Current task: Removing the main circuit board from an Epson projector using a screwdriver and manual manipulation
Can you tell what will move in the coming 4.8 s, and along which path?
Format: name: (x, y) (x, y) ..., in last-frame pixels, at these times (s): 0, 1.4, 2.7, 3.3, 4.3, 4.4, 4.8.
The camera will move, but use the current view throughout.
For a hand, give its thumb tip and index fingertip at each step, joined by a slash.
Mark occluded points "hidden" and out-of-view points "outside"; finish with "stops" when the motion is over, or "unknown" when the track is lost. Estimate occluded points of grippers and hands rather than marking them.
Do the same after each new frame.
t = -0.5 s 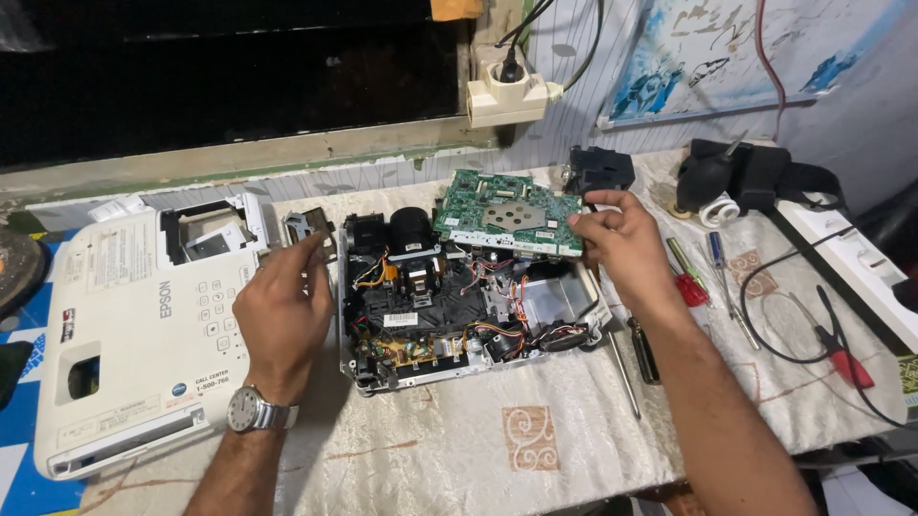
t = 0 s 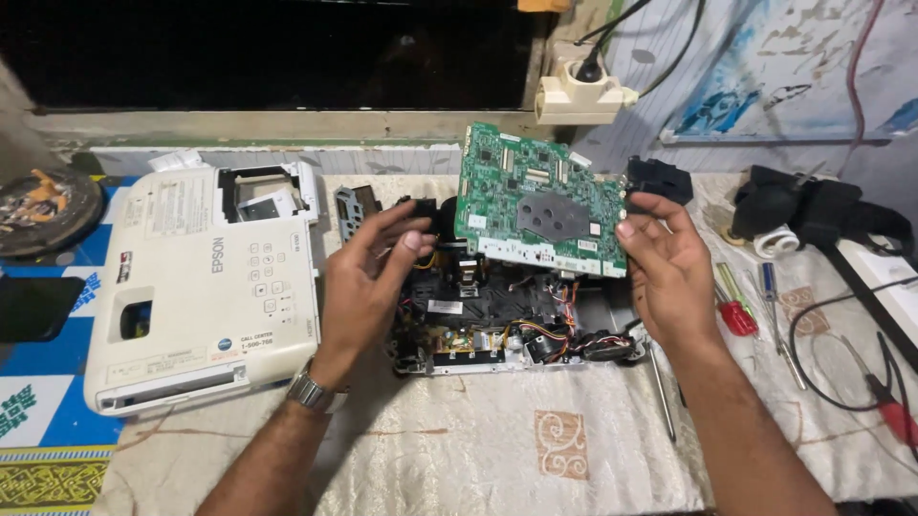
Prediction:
green main circuit board: (542, 202) (501, 239) (479, 265) (493, 287) (493, 289) (491, 286) (466, 252)
left hand: (411, 240)/(412, 205) (417, 248)/(428, 246) (411, 249)/(404, 269) (429, 267)/(421, 292) (437, 274)/(437, 276) (424, 263)/(423, 274) (396, 239)/(404, 253)
right hand: (622, 227)/(639, 196) (590, 262)/(606, 224) (567, 279)/(577, 239) (517, 262)/(544, 233) (501, 265)/(542, 267) (531, 241)/(546, 235) (562, 256)/(551, 259)

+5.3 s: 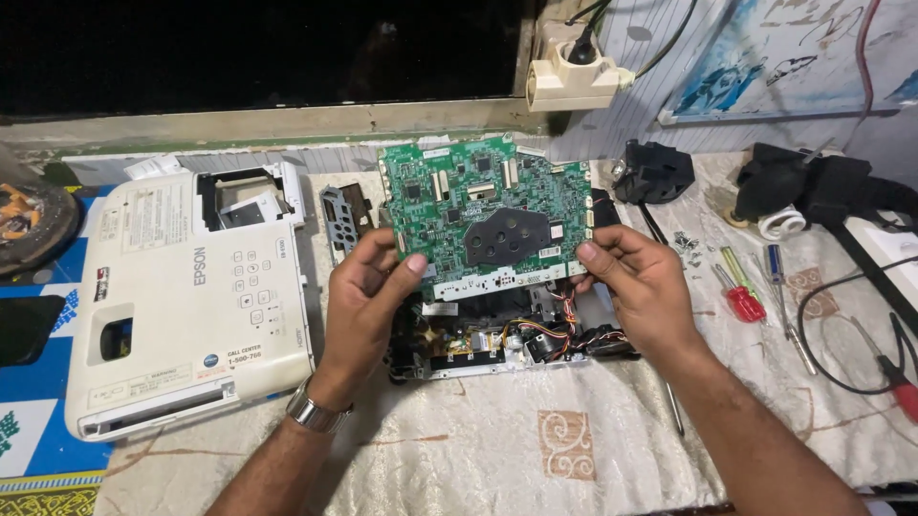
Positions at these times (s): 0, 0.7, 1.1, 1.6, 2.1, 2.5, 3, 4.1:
green main circuit board: (488, 215) (479, 210) (474, 211) (450, 187) (257, 158) (173, 244) (184, 251) (202, 278)
left hand: (414, 264)/(416, 241) (413, 266)/(416, 240) (403, 259)/(407, 240) (386, 247)/(387, 230) (296, 223)/(266, 221) (232, 285)/(177, 303) (231, 293)/(180, 297) (161, 354)/(147, 388)
right hand: (590, 248)/(581, 247) (577, 275)/(582, 228) (572, 285)/(583, 215) (574, 270)/(585, 203) (585, 264)/(581, 230) (587, 268)/(579, 238) (578, 274)/(570, 243) (609, 246)/(604, 222)

